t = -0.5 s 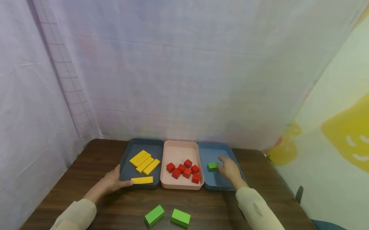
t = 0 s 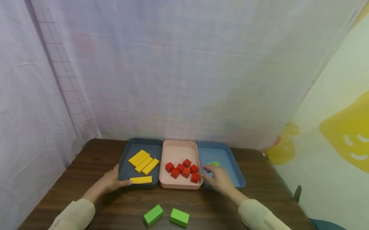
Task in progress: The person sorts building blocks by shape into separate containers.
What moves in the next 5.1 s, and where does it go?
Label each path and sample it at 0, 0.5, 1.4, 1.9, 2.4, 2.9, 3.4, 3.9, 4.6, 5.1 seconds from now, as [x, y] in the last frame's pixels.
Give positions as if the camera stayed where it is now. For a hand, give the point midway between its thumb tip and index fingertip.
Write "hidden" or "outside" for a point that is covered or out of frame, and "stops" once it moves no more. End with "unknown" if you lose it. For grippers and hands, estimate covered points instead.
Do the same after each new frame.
green rectangular block: [179, 217] [179, 216] [215, 168] stops
green rectangular block: [153, 215] [153, 215] [153, 215] [153, 215] [153, 215] [153, 215] [161, 218] [207, 165] [214, 172] [214, 171]
right hand: [206, 170] [183, 212] [218, 167] [220, 167] [209, 165] [163, 207] [169, 212] [211, 164] [222, 168] [220, 169]

